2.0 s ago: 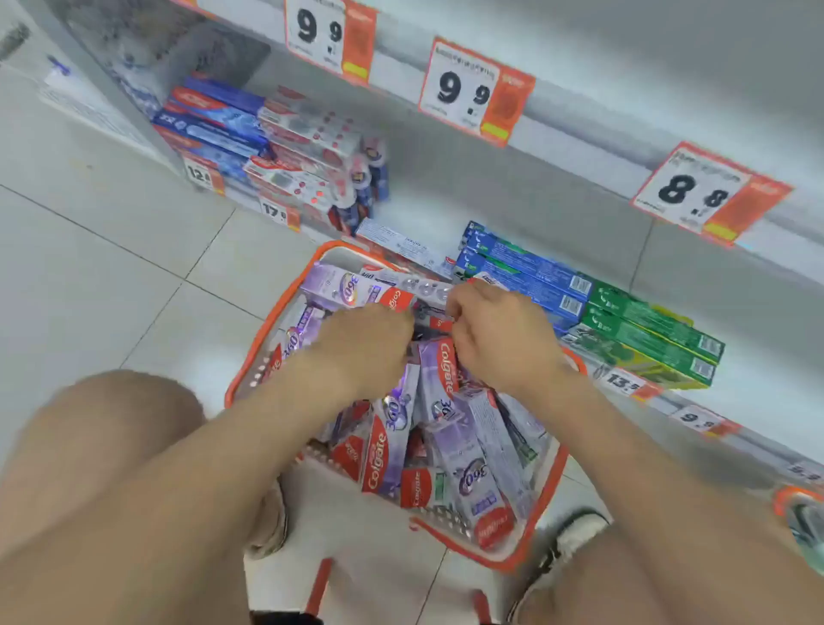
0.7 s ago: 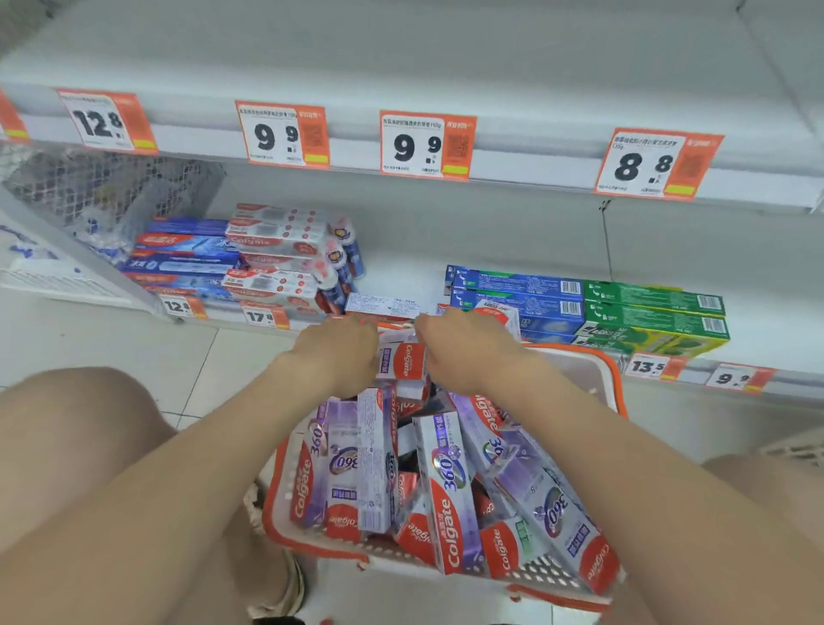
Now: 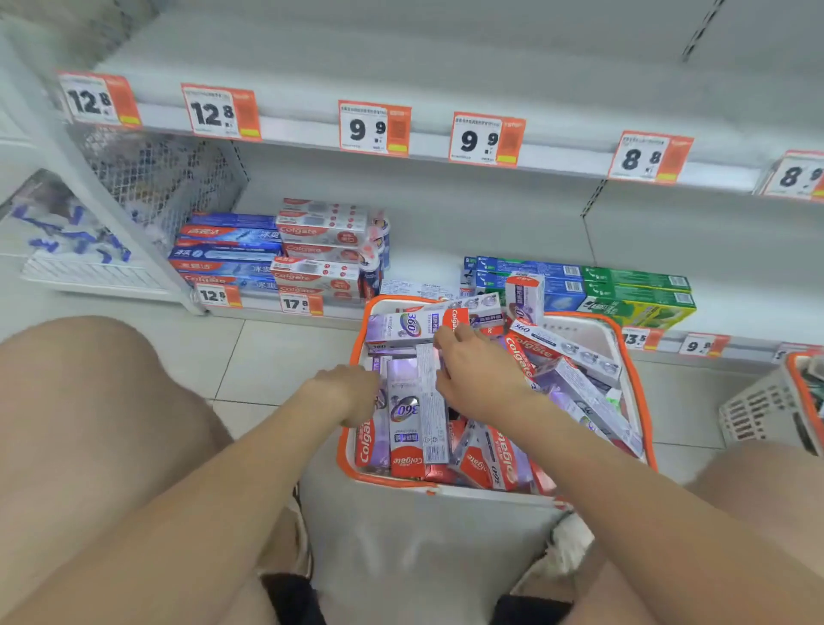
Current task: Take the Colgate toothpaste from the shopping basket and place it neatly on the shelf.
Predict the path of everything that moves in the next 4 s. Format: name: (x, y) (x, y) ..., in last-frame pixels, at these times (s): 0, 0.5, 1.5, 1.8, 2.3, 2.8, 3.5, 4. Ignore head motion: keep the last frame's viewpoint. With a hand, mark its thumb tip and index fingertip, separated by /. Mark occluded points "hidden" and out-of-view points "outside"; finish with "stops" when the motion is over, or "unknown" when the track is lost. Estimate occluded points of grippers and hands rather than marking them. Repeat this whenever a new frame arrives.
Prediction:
purple Colgate 360 toothpaste box: (524, 299) (524, 299) (350, 294) (347, 291) (282, 185) (243, 116) (153, 52) (89, 47)
left hand: (355, 403)/(366, 393) (340, 398)/(362, 382) (253, 321)/(252, 307) (278, 329)/(290, 322) (274, 231)/(264, 185) (163, 117)/(172, 113) (129, 145)/(109, 106) (177, 192)/(178, 181)
right hand: (447, 372)/(445, 342) (411, 371)/(407, 330) (345, 285)/(335, 248) (341, 284)/(339, 259) (298, 114)/(279, 68) (303, 97)/(301, 66) (205, 62)/(186, 25) (184, 82)/(167, 56)

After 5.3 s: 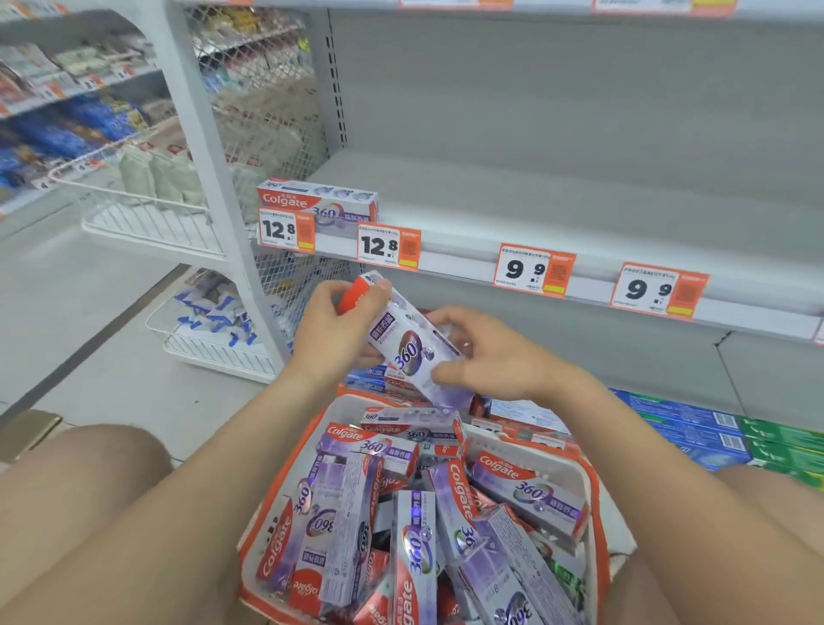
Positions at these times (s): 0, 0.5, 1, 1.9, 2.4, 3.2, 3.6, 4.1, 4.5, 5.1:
purple Colgate 360 toothpaste box: (407, 344) (430, 301) (414, 298) (380, 198) (323, 172) (320, 182) stops
purple Colgate 360 toothpaste box: (530, 564) (530, 564) (530, 564) (530, 564) (530, 564) (530, 564) (530, 564) (479, 457) (444, 342) (382, 283)
left hand: (389, 280)/(365, 290) (383, 275)/(384, 273) (353, 264)/(343, 268) (335, 186)/(330, 143) (326, 246)/(329, 185) (402, 377)/(402, 369) (430, 486)/(427, 483) (447, 380)/(456, 358) (434, 373)/(435, 319) (370, 263)/(356, 250)
right hand: (435, 373)/(422, 331) (462, 320)/(429, 331) (436, 308)/(428, 311) (404, 209)/(408, 178) (356, 172)/(361, 154) (439, 333)/(446, 346) (493, 549)/(499, 516) (461, 396)/(447, 378) (485, 311)/(484, 318) (453, 274)/(441, 289)

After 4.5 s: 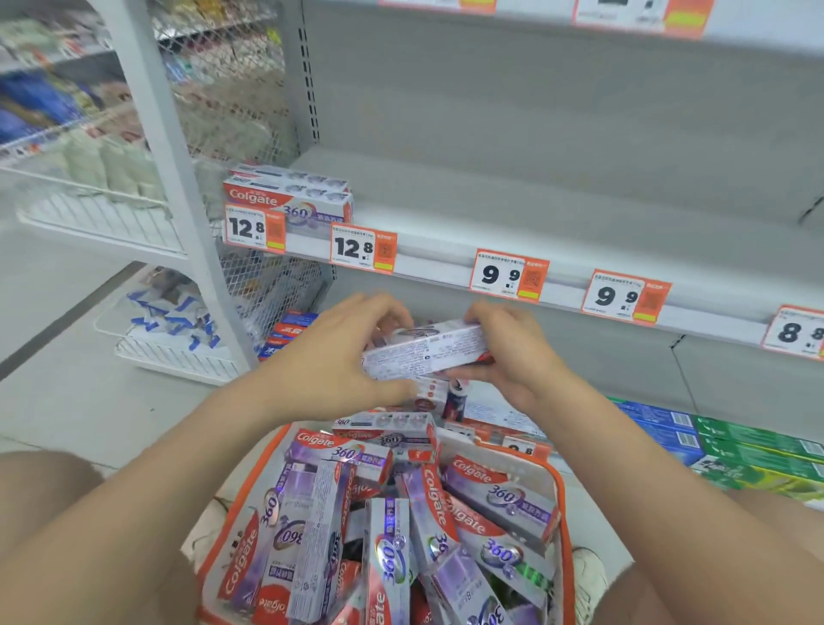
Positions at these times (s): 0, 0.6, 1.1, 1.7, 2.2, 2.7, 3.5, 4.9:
purple Colgate 360 toothpaste box: (425, 350) (371, 292) (360, 319) (308, 132) (290, 167) (299, 171) (308, 168) (308, 168)
purple Colgate 360 toothpaste box: (322, 541) (322, 541) (322, 541) (322, 541) (322, 541) (322, 541) (322, 541) (386, 307)
left hand: (412, 381)/(413, 325) (347, 267)/(332, 252) (359, 273)/(360, 270) (265, 210)/(257, 198) (269, 195)/(263, 175) (281, 217)/(280, 173) (377, 372)/(371, 380) (319, 286)/(328, 278)
right hand: (463, 317)/(461, 324) (431, 279)/(419, 294) (379, 248)/(392, 238) (337, 154)/(340, 118) (292, 166)/(306, 165) (305, 170)/(319, 165) (415, 374)/(420, 380) (432, 293)/(432, 326)

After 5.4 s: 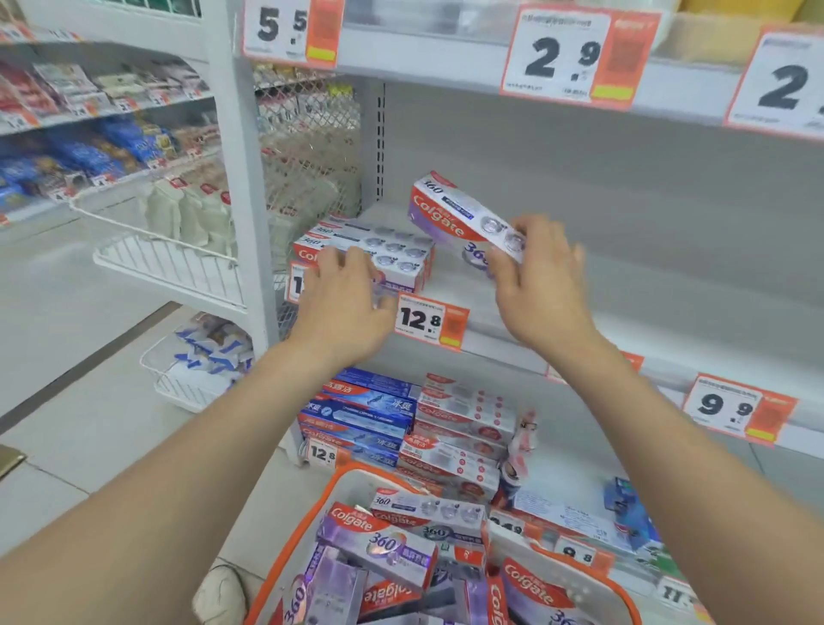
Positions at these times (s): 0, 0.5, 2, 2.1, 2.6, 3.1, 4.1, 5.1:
purple Colgate 360 toothpaste box: (467, 224) (375, 214) (390, 221) (390, 221) (390, 221) (390, 221) hidden hidden
purple Colgate 360 toothpaste box: hidden hidden outside outside (549, 531) (519, 398) (405, 206) (387, 208)
purple Colgate 360 toothpaste box: (492, 599) hidden outside outside (483, 511) (430, 418) (358, 356) (464, 350)
purple Colgate 360 toothpaste box: hidden hidden outside outside (418, 569) (368, 474) (295, 405) (392, 393)
left hand: (386, 298)/(372, 277) (384, 306)/(377, 267) outside outside (478, 450)/(461, 431) (426, 374)/(410, 350) (366, 320)/(350, 310) (364, 311)/(361, 293)
right hand: (495, 247)/(511, 231) (402, 226)/(410, 221) outside outside (542, 470)/(561, 449) (549, 337)/(541, 325) (361, 196)/(357, 169) (475, 340)/(456, 341)

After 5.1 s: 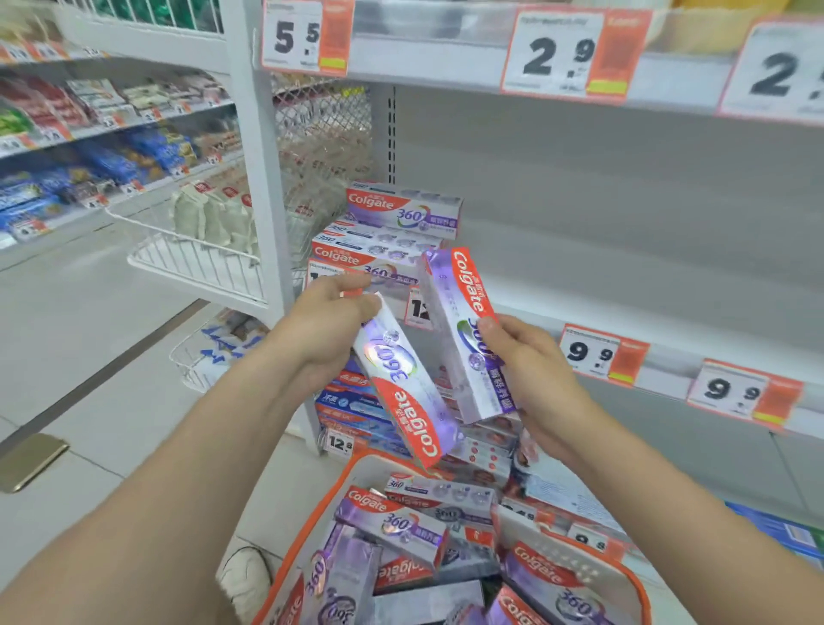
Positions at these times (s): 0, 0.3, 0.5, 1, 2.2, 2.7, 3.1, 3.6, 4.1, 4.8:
purple Colgate 360 toothpaste box: (469, 335) (470, 351) (497, 326) (510, 308) (378, 219) (372, 212) (382, 208) stops
purple Colgate 360 toothpaste box: (402, 378) (405, 356) (403, 321) (463, 338) (370, 191) (366, 188) (383, 191) stops
purple Colgate 360 toothpaste box: (440, 497) (440, 497) (440, 497) (440, 497) (440, 497) (440, 497) (440, 497) (440, 497) (472, 505) (407, 242)
left hand: (375, 301)/(372, 285) (374, 293)/(376, 304) (356, 285)/(350, 297) (454, 380)/(436, 320) (384, 311)/(384, 248) (386, 311)/(383, 256) (415, 407)/(410, 397) (436, 566)/(458, 477) (473, 532)/(466, 497) (352, 235)/(326, 201)
right hand: (479, 326)/(462, 328) (484, 331)/(464, 344) (513, 310)/(490, 320) (511, 283)/(501, 292) (373, 231)/(384, 189) (370, 217)/(392, 184) (452, 391)/(447, 398) (541, 524)/(542, 531) (523, 503)/(527, 493) (456, 256)/(466, 231)

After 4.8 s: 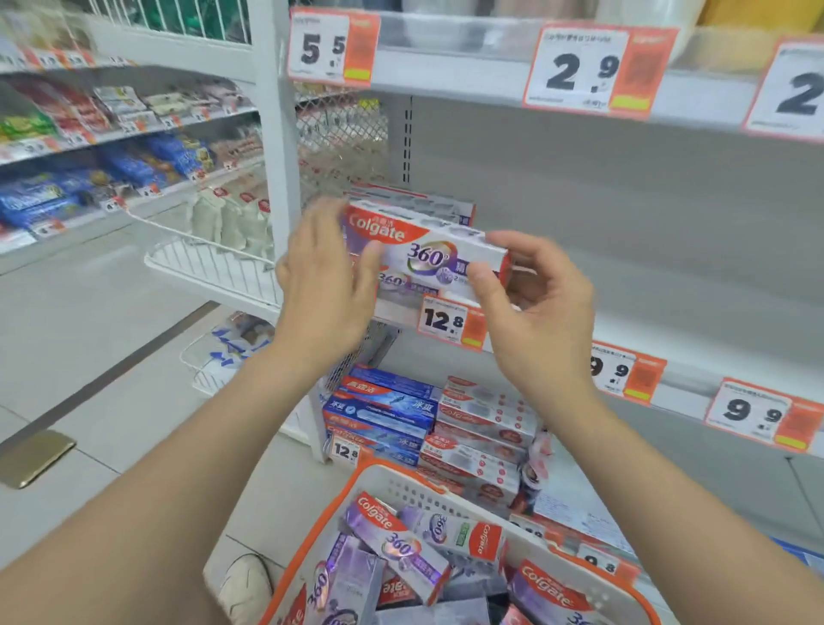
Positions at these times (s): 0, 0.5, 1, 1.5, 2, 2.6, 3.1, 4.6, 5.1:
purple Colgate 360 toothpaste box: (425, 251) (396, 242) (390, 236) stops
left hand: (372, 243)/(346, 208) (341, 263)/(339, 234) (371, 248)/(332, 203) (393, 269)/(341, 201) (389, 264)/(340, 199) (397, 265)/(339, 200) (381, 267)/(337, 223) (413, 272)/(409, 223) (417, 276)/(411, 223)
right hand: (476, 267)/(487, 242) (429, 262)/(441, 234) (479, 196)/(473, 180) (390, 191)/(406, 203) (381, 182)/(398, 189) (450, 178)/(439, 190) (432, 278)/(423, 254) (413, 197)/(420, 191) (424, 200)/(420, 193)

